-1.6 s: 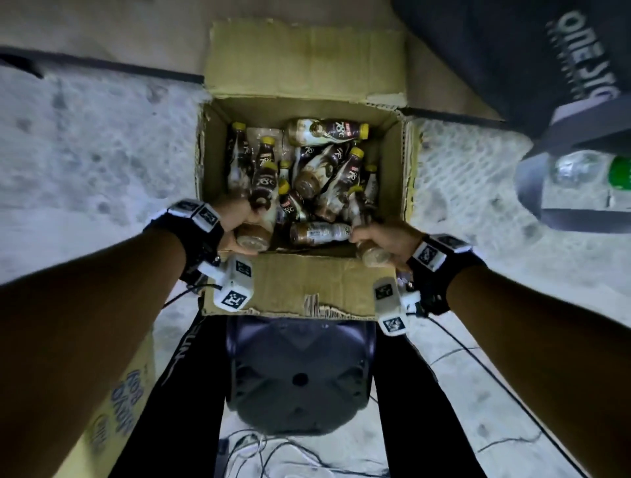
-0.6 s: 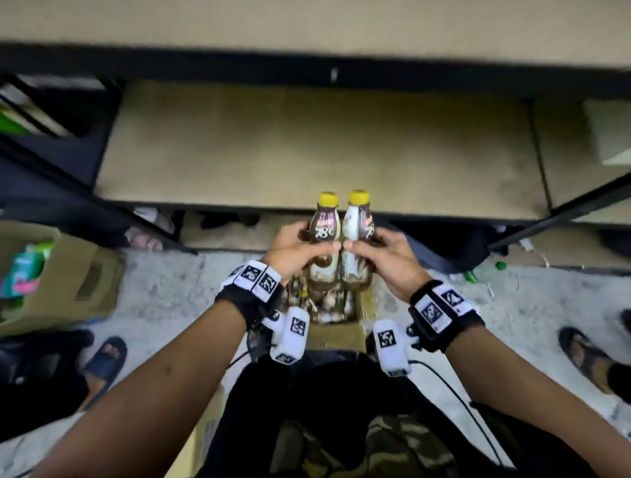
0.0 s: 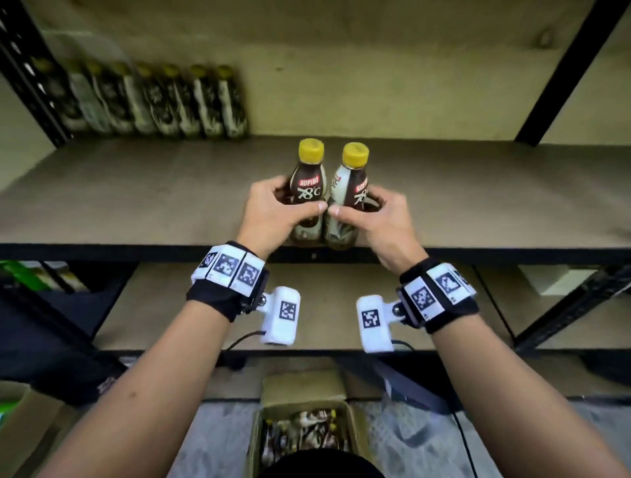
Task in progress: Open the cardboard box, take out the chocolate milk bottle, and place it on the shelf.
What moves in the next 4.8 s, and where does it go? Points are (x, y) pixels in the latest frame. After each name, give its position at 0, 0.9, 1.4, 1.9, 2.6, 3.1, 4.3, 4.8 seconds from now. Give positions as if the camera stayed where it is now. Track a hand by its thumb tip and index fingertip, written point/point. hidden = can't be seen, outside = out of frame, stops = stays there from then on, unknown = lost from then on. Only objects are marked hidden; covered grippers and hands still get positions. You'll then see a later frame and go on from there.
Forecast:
chocolate milk bottle with yellow cap: (308, 192) (286, 179) (259, 130) (253, 105) stops
chocolate milk bottle with yellow cap: (347, 195) (320, 179) (282, 131) (275, 109) (276, 103) stops
left hand: (324, 206)/(315, 187) (307, 166)/(290, 147) (266, 115)/(249, 105) (258, 96)/(251, 90) (255, 105)/(249, 105) (291, 218)/(288, 197) (290, 452)/(287, 443) (319, 436)/(310, 433)
right hand: (330, 212)/(337, 194) (312, 178)/(318, 148) (275, 127)/(284, 110) (271, 105)/(278, 89) (283, 109)/(295, 95) (305, 228)/(312, 206) (331, 457)/(333, 458) (323, 436)/(335, 430)

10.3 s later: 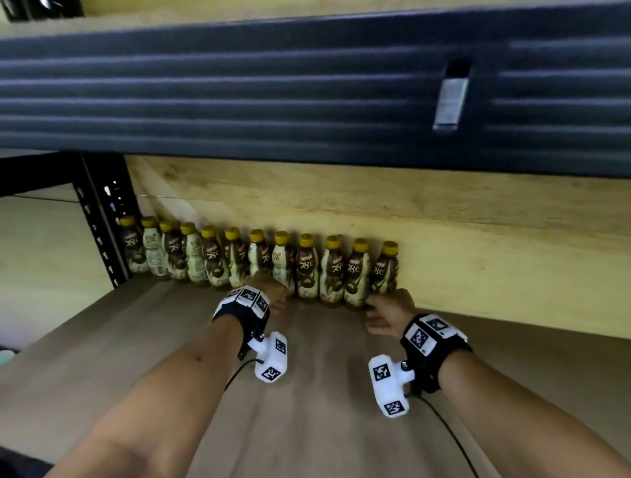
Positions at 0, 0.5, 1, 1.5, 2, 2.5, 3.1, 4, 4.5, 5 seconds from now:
left hand: (292, 295)/(289, 300) (313, 303)/(307, 297) (229, 289)/(222, 279) (227, 282)/(225, 274) (216, 321)/(220, 314) outside outside outside outside outside
right hand: (362, 299)/(366, 303) (348, 310)/(347, 306) (279, 315)/(282, 311) (260, 300)/(265, 287) (255, 335)/(262, 324) outside outside outside outside outside

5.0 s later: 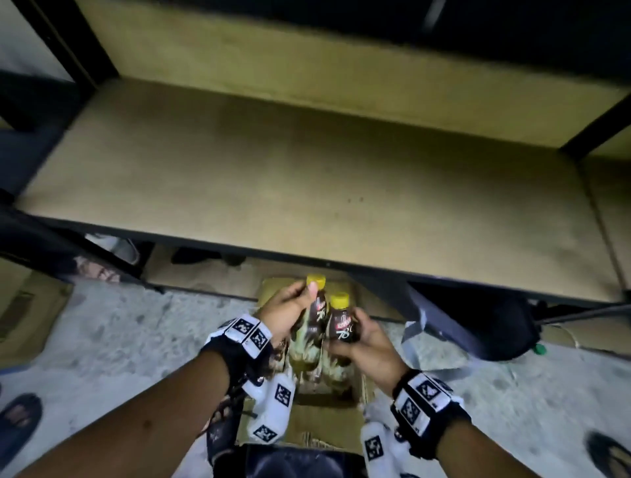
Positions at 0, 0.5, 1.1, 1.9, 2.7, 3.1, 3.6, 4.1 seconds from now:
chocolate milk bottle with yellow cap: (310, 323) outside hidden outside outside outside outside outside
chocolate milk bottle with yellow cap: (339, 342) outside hidden outside outside outside outside outside
left hand: (323, 282)/(326, 289) outside unknown
right hand: (323, 352)/(331, 316) outside unknown

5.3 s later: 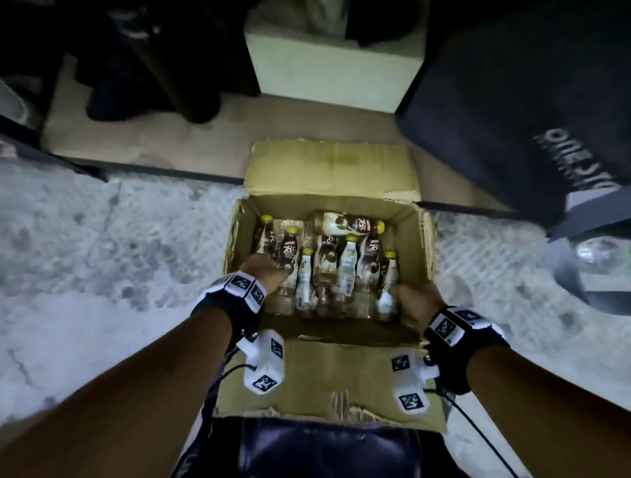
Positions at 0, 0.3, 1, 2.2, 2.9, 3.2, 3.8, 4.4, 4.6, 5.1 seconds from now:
chocolate milk bottle with yellow cap: (288, 258) (290, 256) (295, 276) hidden hidden hidden hidden hidden hidden hidden
chocolate milk bottle with yellow cap: (387, 286) (387, 281) (374, 294) hidden hidden hidden hidden hidden hidden hidden
left hand: (285, 272)/(279, 272) (298, 261)/(283, 259) (311, 264)/(297, 265) unknown
right hand: (388, 292)/(389, 294) (366, 274)/(373, 277) (363, 285)/(366, 290) unknown

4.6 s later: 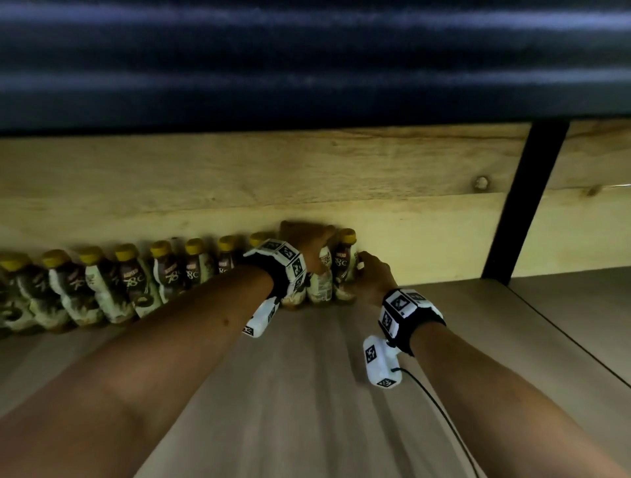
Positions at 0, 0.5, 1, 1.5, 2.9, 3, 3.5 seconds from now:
left hand: (326, 271)/(335, 229) (315, 251)/(316, 225) outside/(135, 462) outside outside outside outside
right hand: (341, 285)/(352, 264) (347, 273)/(362, 252) outside outside outside outside outside

